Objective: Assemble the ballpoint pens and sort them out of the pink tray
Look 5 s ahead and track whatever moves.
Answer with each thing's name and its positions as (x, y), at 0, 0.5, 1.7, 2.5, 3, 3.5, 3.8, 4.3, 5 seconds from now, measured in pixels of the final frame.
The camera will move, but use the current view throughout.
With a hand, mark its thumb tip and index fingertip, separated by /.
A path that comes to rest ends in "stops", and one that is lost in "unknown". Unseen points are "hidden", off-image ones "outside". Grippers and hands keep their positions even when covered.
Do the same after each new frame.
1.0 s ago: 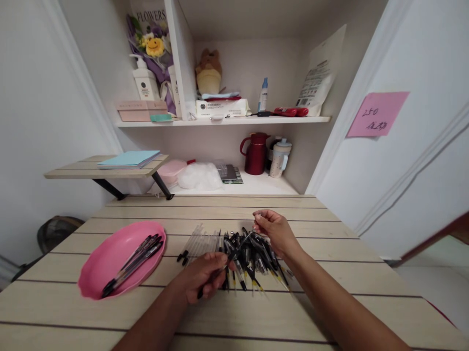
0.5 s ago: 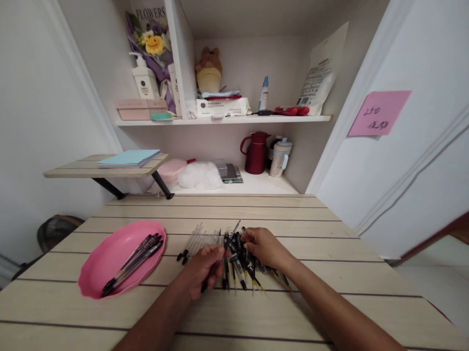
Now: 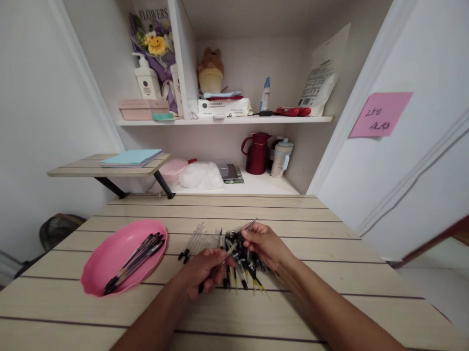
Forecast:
clear pen barrel with black end: (218, 266) (213, 256) hidden hidden hidden hidden hidden hidden hidden
clear ballpoint pen with black end: hidden hidden (139, 236) (220, 261) (213, 266) (216, 269) (217, 270) (221, 268) (221, 267)
clear and black pen cap: hidden hidden (146, 227) (236, 244) (257, 219) (246, 234) hidden hidden hidden
left hand: (226, 250)/(232, 266) (221, 251)/(221, 256) (145, 230)/(144, 229) (226, 253)/(235, 260) (223, 254)/(233, 253) (230, 257)/(229, 256) (231, 254)/(232, 260) (230, 250)/(235, 262) (228, 251)/(238, 264)
right hand: (244, 231)/(245, 231) (242, 237)/(249, 245) (252, 230)/(253, 240) (238, 241)/(232, 238) (258, 218)/(253, 213) (244, 234)/(248, 242) (239, 232)/(245, 241) (238, 239)/(235, 240) (237, 238)/(238, 241)

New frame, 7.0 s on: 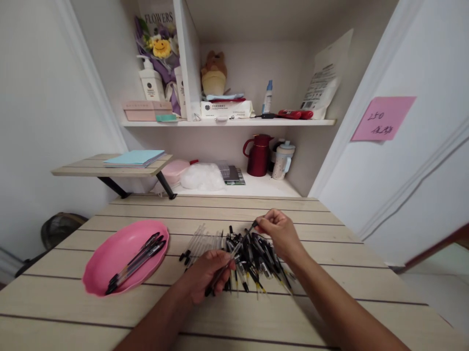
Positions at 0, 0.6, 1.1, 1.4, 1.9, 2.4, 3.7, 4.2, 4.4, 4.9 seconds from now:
clear ballpoint pen with black end: (222, 269) (208, 254) (214, 256) (205, 252) hidden hidden hidden hidden hidden hidden
thin pen refill: (245, 237) (265, 239) hidden hidden hidden hidden hidden hidden hidden hidden
clear ballpoint pen with black end: hidden hidden hidden hidden (138, 251) (160, 228) (218, 271) stops
left hand: (231, 253)/(233, 269) (215, 253)/(213, 259) (219, 255)/(223, 253) (211, 251)/(211, 251) (144, 244)/(141, 249) (171, 229)/(172, 228) (227, 256)/(231, 257) (227, 251)/(234, 255) (226, 249)/(234, 257) (226, 250)/(235, 259)
right hand: (255, 221)/(263, 225) (260, 227)/(266, 228) (251, 236)/(248, 236) (267, 231)/(261, 231) (259, 229)/(255, 229) (246, 233)/(243, 237) (243, 241)/(248, 251) (244, 235)/(246, 243) stops

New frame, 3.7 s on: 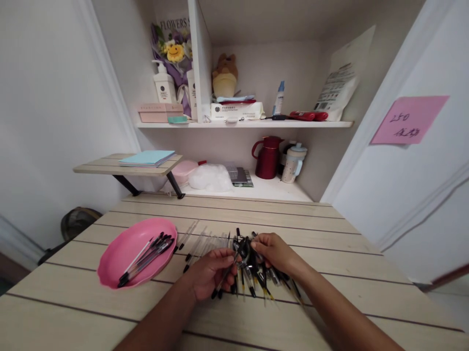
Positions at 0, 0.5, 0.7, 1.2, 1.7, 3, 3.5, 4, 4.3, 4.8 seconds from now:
clear ballpoint pen with black end: (225, 273) (227, 269) (227, 270) (226, 273) (228, 275) (206, 253) hidden hidden hidden hidden
clear ballpoint pen with black end: hidden hidden hidden hidden hidden hidden hidden hidden (210, 239) (223, 265)
clear and black pen cap: hidden hidden hidden hidden hidden hidden hidden hidden (224, 226) (245, 245)
left hand: (235, 258)/(239, 260) (235, 253)/(242, 258) (234, 251)/(242, 260) (234, 252)/(243, 262) (238, 256)/(245, 269) (215, 245)/(215, 247) unknown
right hand: (251, 244)/(256, 254) (253, 238)/(254, 246) (249, 241)/(253, 247) (251, 240)/(256, 246) (259, 229)/(261, 235) (255, 234)/(256, 238) (259, 236)/(258, 240) (268, 225)/(268, 229) (253, 234)/(251, 235) (247, 242)/(244, 243)

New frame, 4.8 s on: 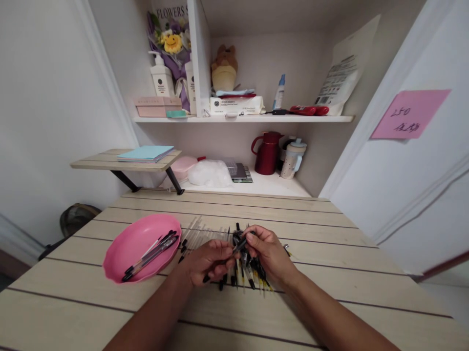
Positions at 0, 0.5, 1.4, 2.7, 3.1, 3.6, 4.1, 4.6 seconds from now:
clear ballpoint pen with black end: (224, 258) (228, 257) (218, 256) (224, 265) (224, 263) (222, 269) stops
thin pen refill: hidden hidden hidden hidden hidden hidden (240, 245) (276, 242)
left hand: (235, 251)/(239, 259) (241, 254)/(238, 255) (228, 247)/(229, 246) (238, 251)/(238, 259) (232, 250)/(237, 264) (236, 250)/(244, 267) (234, 248)/(240, 263) (235, 255)/(238, 260)
right hand: (246, 236)/(244, 236) (244, 235)/(244, 233) (247, 242)/(241, 240) (243, 242)/(243, 243) (242, 244)/(238, 242) (244, 241)/(243, 240) (249, 236)/(246, 233) (277, 212)/(277, 211)

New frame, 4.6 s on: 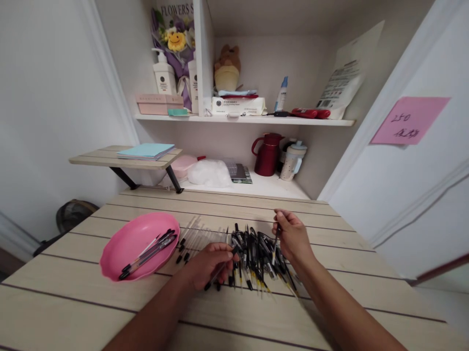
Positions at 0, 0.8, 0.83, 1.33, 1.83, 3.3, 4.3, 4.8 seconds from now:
clear ballpoint pen with black end: (219, 270) (221, 258) (221, 259) (217, 257) (218, 258) hidden hidden hidden
thin pen refill: (276, 244) (248, 258) (248, 258) (248, 257) hidden hidden hidden hidden
clear and black pen cap: hidden hidden hidden hidden hidden hidden (271, 218) (250, 234)
left hand: (234, 255)/(237, 260) (232, 247)/(233, 257) (232, 247)/(232, 257) (230, 245)/(227, 262) (233, 247)/(218, 265) unknown
right hand: (276, 213)/(277, 213) (240, 245)/(239, 256) (240, 246)/(238, 255) (241, 242)/(248, 257) (244, 245)/(240, 241) (247, 244)/(244, 250) (268, 217)/(264, 221) (249, 237)/(253, 240)

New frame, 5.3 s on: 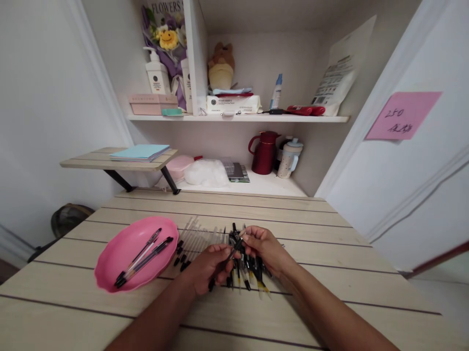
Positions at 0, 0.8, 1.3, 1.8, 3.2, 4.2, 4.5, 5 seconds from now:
clear ballpoint pen with black end: (224, 264) (223, 269) (223, 264) (221, 268) (219, 252) (221, 256) (215, 251) (212, 254)
thin pen refill: hidden hidden hidden (250, 232) (248, 261) (264, 300) (250, 345) hidden
left hand: (233, 249)/(238, 258) (238, 254)/(237, 256) (232, 248)/(240, 259) (232, 249)/(242, 263) (232, 244)/(230, 253) (235, 253)/(233, 262) (219, 251)/(219, 253) (217, 251)/(215, 246)
right hand: (241, 236)/(243, 241) (244, 239)/(244, 239) (246, 238)/(242, 235) (258, 224)/(256, 222) (245, 253)/(238, 244) (245, 232)/(247, 235) (249, 274)/(255, 273) outside

